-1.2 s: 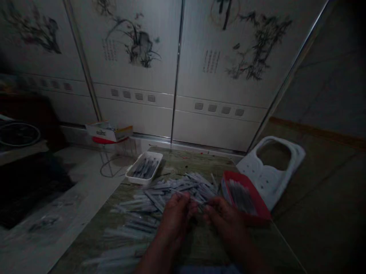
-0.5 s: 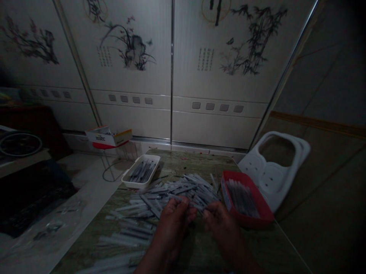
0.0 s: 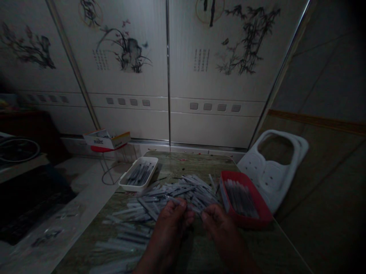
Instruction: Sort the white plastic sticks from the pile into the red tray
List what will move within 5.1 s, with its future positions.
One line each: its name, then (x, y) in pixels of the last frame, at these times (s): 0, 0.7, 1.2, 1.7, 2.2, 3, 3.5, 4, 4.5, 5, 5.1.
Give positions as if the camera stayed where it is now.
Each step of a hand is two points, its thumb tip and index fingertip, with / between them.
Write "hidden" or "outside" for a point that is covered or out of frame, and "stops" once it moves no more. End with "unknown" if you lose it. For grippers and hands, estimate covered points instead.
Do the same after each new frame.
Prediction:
bunch of translucent pen barrels: (200, 212) (202, 212) (201, 210) (204, 211) (205, 211) (224, 199) (225, 196) (214, 206) (226, 197) stops
left hand: (185, 202)/(184, 204) (187, 204)/(186, 205) (187, 204)/(186, 205) (189, 204)/(189, 205) (189, 207)/(191, 206) (190, 217)/(192, 215) (192, 228)/(196, 231) (186, 206)/(184, 201) (177, 207)/(179, 200) (193, 217)/(193, 209) (193, 218)/(194, 212)

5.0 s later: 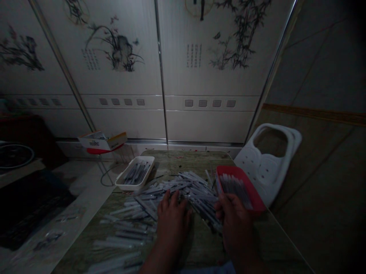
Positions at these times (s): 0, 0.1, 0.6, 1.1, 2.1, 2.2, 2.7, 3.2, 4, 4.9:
bunch of translucent pen barrels: (220, 190) (220, 190) (220, 191) (218, 192) (188, 207) (187, 208) (187, 208) (186, 209) (186, 209) (243, 192)
left hand: (189, 212)/(189, 204) (189, 212)/(190, 208) (187, 205)/(186, 203) (178, 197)/(176, 198) (175, 195)/(175, 192) stops

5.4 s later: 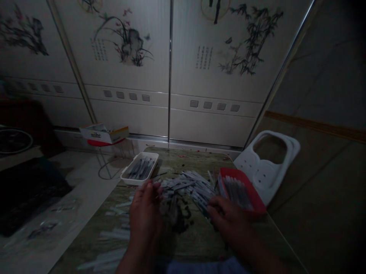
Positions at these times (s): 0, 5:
left hand: (153, 184)/(151, 182) (134, 194)/(134, 191)

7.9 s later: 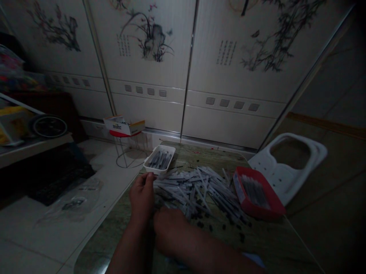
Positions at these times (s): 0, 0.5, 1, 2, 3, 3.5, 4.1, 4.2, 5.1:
blue cloth: (212, 265) (212, 265) (212, 265) (212, 265) (212, 265) (222, 271) (205, 253) stops
bunch of white plastic sticks: hidden hidden (159, 204) (209, 230) hidden hidden hidden hidden hidden
left hand: (152, 175)/(155, 177) (147, 174)/(150, 175) (141, 174)/(144, 174) (168, 177)/(168, 178) (180, 186)/(179, 184) (199, 256)/(207, 258) (197, 204)/(197, 201) (197, 193)/(195, 191) (193, 178)/(189, 178)

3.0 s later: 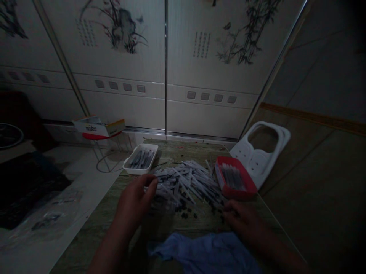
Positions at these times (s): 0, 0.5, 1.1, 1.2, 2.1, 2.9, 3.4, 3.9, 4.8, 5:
blue cloth: (203, 251) (208, 257) (216, 227) stops
left hand: (158, 183)/(159, 182) (180, 248)/(188, 247) (176, 198)/(177, 195) (175, 189)/(174, 186) (172, 174)/(170, 174) (170, 172)/(168, 172) (163, 171)/(160, 171) (164, 171)/(161, 171) (206, 196)/(201, 181) (208, 199)/(203, 182)
right hand: (226, 214)/(224, 216) (230, 261)/(221, 243) (225, 214)/(221, 217) (222, 207)/(220, 210) (203, 192)/(204, 194) (206, 189)/(203, 190) (203, 198)/(204, 200) (200, 194)/(199, 197) (214, 178)/(214, 181) (215, 177)/(215, 181)

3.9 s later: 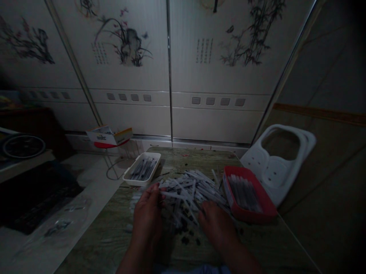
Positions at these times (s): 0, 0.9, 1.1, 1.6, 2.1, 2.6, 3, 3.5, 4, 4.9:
translucent pen barrel: hidden (195, 249) (196, 248) (196, 247) (196, 246) (196, 247) (195, 245) (181, 223) (176, 216) (157, 204)
handful of dark-tipped pens: hidden (223, 194) (225, 191) (216, 200) (214, 210) (226, 216) (227, 221) (229, 195) (228, 195) hidden
left hand: (160, 186)/(159, 184) (208, 223)/(203, 199) (210, 227)/(205, 201) (209, 229)/(205, 203) (208, 226)/(202, 217) (208, 226)/(201, 215) (206, 223)/(201, 213) (181, 194)/(177, 191) (179, 194)/(173, 187) (153, 186)/(148, 185)
right hand: (203, 213)/(203, 216) (218, 197)/(219, 200) (219, 196)/(219, 201) (212, 202)/(214, 208) (207, 206)/(209, 211) (217, 200)/(213, 185) (218, 201)/(212, 190) (227, 225)/(226, 226) (223, 222)/(219, 223) (207, 225)/(202, 226)

